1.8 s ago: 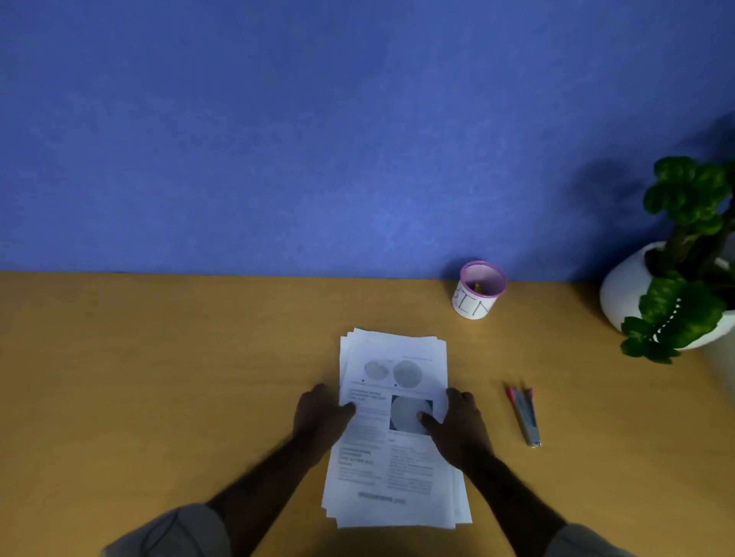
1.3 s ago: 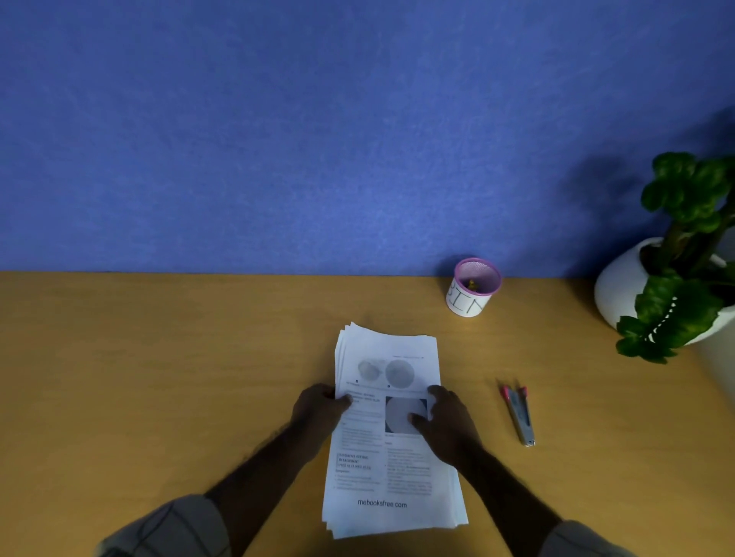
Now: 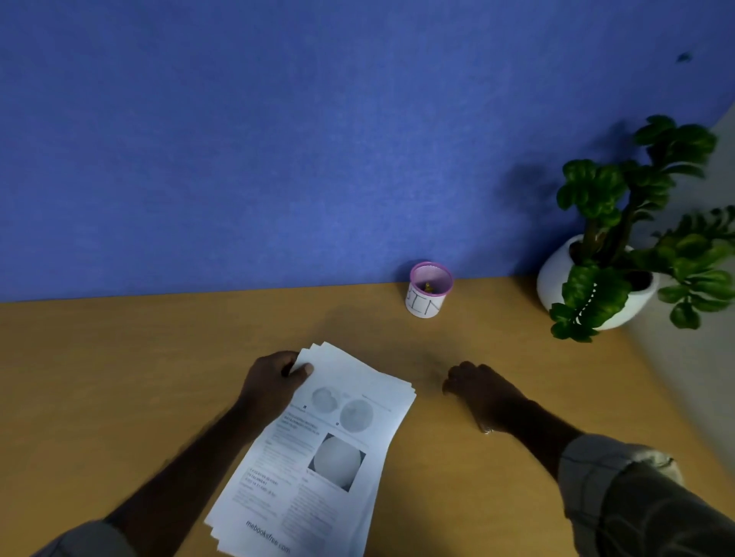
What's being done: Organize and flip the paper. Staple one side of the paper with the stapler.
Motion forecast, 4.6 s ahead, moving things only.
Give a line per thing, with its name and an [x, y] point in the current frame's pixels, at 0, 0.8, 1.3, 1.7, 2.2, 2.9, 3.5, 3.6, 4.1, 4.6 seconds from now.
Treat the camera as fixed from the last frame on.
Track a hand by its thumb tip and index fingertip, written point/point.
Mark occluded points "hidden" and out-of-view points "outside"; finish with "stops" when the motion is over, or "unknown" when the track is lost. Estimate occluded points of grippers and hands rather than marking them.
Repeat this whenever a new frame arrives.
stack of printed white paper: [318, 454] [263, 397] [296, 272] [277, 386] stops
small silver and pink stapler: [480, 413] [428, 380] [414, 375] [430, 404] [385, 428] [368, 432] [359, 432] stops
left hand: [308, 366]/[310, 372] [257, 310]/[260, 310] [276, 294]/[290, 286] [332, 449]/[338, 434] [343, 431]/[341, 400] [346, 439]/[339, 396] stops
right hand: [466, 403]/[442, 387] [418, 381]/[424, 371] [400, 362]/[401, 362] [422, 405]/[423, 396] [376, 428]/[372, 427] [364, 433]/[356, 422] [364, 438]/[355, 425] [365, 439]/[356, 426] [364, 442]/[357, 427] [363, 446]/[359, 428]

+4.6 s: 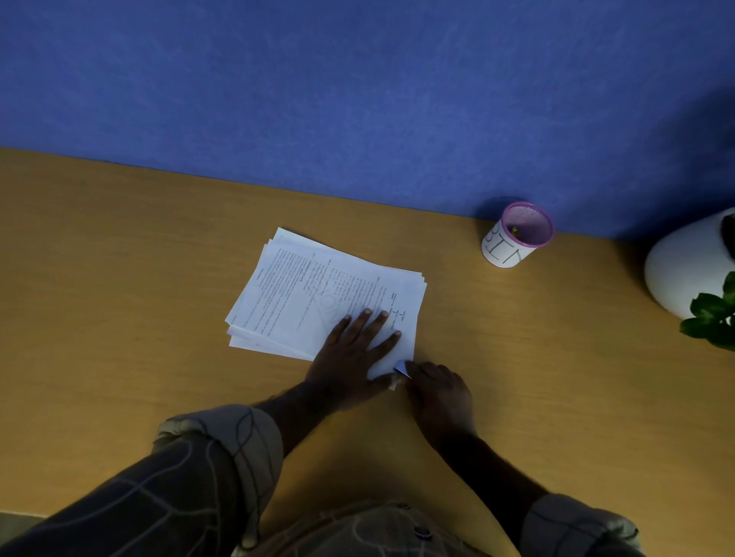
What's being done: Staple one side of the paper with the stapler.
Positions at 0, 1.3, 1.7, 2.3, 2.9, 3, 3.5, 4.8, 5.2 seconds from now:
left hand: [395, 374]/[393, 331] [396, 377]/[397, 334] [395, 378]/[397, 334] [396, 379]/[397, 335] [395, 378]/[397, 335] [395, 379]/[397, 335] [395, 377]/[397, 333] [391, 381]/[401, 344] [391, 379]/[400, 344]
right hand: [409, 385]/[408, 367] [413, 377]/[405, 364] [412, 378]/[404, 365] [412, 378]/[403, 364] [417, 384]/[402, 366] [416, 387]/[401, 369] [425, 382]/[418, 366] [409, 384]/[400, 372] [410, 386]/[401, 373]

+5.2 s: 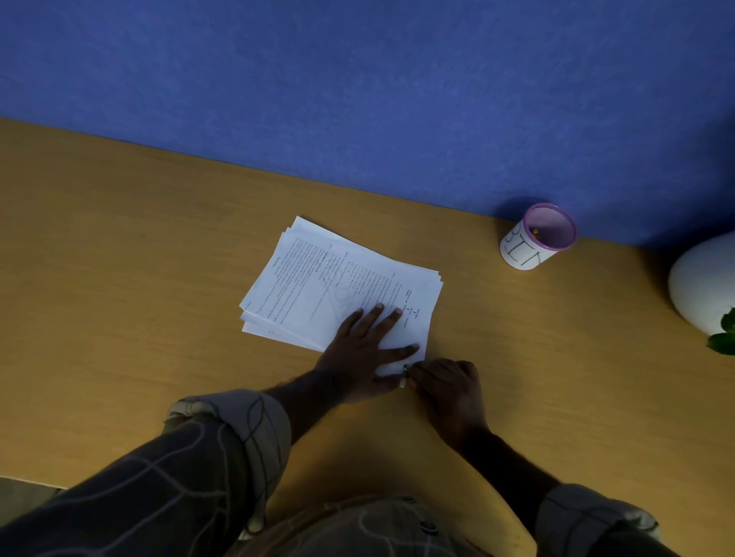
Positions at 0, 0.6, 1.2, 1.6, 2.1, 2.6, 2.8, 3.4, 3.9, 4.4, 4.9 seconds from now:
small silver and pink stapler: [411, 373] [421, 372] [417, 374] [416, 371] [417, 366] [427, 366] [425, 357] [424, 372] stops
right hand: [420, 384]/[411, 370] [423, 380]/[418, 365] [422, 382]/[417, 366] [419, 382]/[415, 364] [417, 373]/[414, 360] [414, 358]/[417, 362] [419, 351]/[424, 357] [414, 369]/[416, 368] [412, 361]/[414, 368] [415, 356]/[421, 367] [419, 373]/[418, 363]

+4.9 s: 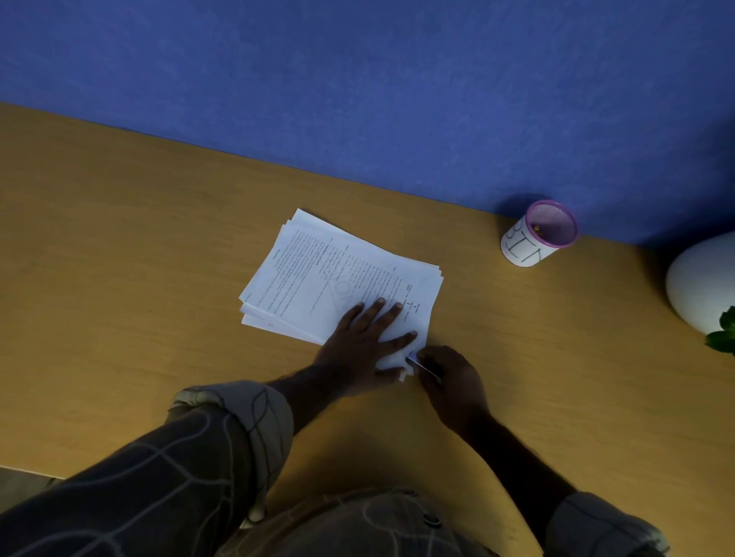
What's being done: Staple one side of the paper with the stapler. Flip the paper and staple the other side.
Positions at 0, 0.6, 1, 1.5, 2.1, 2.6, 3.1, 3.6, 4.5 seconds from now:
stack of printed white paper: [343, 291] [344, 291] [344, 291] [342, 291] [342, 290] [342, 291] [343, 291] [341, 302] [381, 312]
small silver and pink stapler: [425, 368] [422, 365] [414, 367] [423, 368] [425, 363] [429, 372] [444, 370] [488, 365] [543, 433]
left hand: [399, 370]/[410, 328] [400, 371]/[413, 335] [399, 371]/[411, 335] [400, 370]/[410, 332] [401, 371]/[408, 332] [400, 373]/[408, 333] [404, 383]/[408, 326] [381, 373]/[402, 319] [388, 317]/[392, 302]
right hand: [419, 368]/[418, 357] [418, 369]/[413, 355] [420, 376]/[411, 364] [416, 366]/[412, 356] [415, 355]/[408, 356] [417, 348]/[422, 357] [435, 342]/[437, 352] [462, 348]/[469, 332] [440, 342]/[452, 294]

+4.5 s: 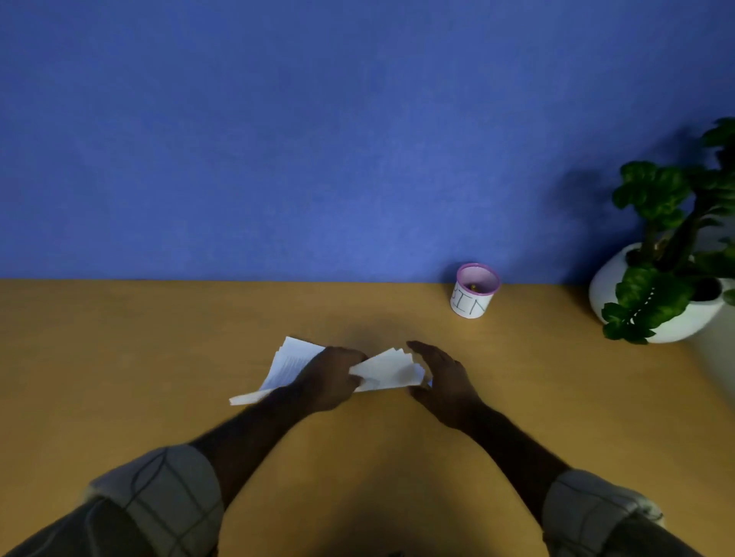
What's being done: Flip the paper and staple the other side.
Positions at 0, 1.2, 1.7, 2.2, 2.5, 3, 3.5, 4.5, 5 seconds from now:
stack of printed white paper: [356, 372] [343, 412] [321, 407] [312, 396] stops
small silver and pink stapler: [430, 382] [430, 382] [430, 372] [410, 367] [390, 357] [372, 349] [374, 351] [371, 348] [369, 346]
left hand: [361, 375]/[364, 363] [354, 380]/[353, 351] [377, 421]/[362, 370] [386, 398]/[381, 367] [394, 404]/[394, 376] stops
right hand: [408, 387]/[409, 345] [399, 406]/[398, 405] [431, 384]/[437, 380] [435, 399]/[430, 389] [420, 400]/[411, 384] [414, 403]/[406, 388] [406, 401]/[399, 387] [410, 400]/[402, 387] [404, 397]/[400, 386]

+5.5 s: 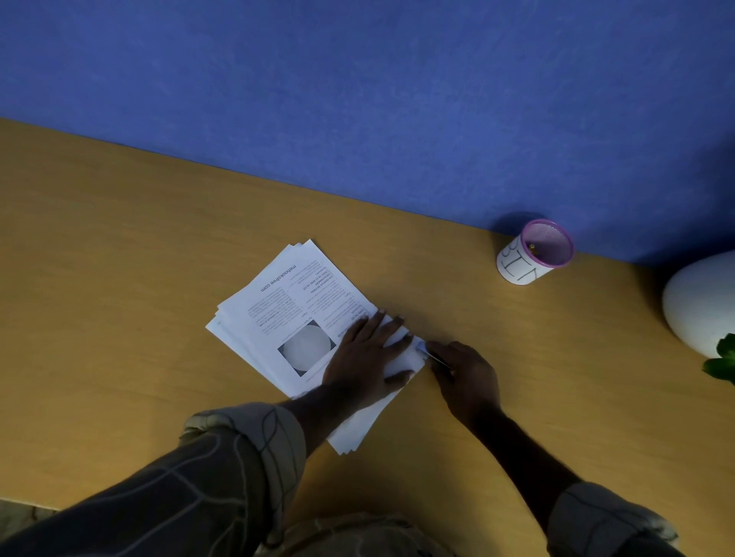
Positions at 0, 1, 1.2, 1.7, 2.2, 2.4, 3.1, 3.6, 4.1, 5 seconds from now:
small silver and pink stapler: [434, 357] [417, 354] [419, 356] [424, 358] [429, 357] [429, 358] [422, 358] [418, 360] [408, 363] [439, 364]
left hand: [408, 370]/[406, 334] [409, 371]/[405, 335] [409, 370]/[405, 335] [409, 370]/[405, 334] [410, 371]/[405, 333] [410, 371]/[405, 334] [410, 369]/[411, 339] [411, 370]/[413, 338] [410, 369]/[411, 337] [411, 371]/[400, 320]
right hand: [433, 361]/[428, 343] [426, 363]/[418, 355] [421, 364]/[414, 355] [421, 358]/[416, 343] [424, 354]/[417, 343] [424, 354]/[415, 343] [424, 363]/[417, 346] [426, 375]/[420, 352] [420, 379]/[414, 358] [443, 370]/[434, 351]

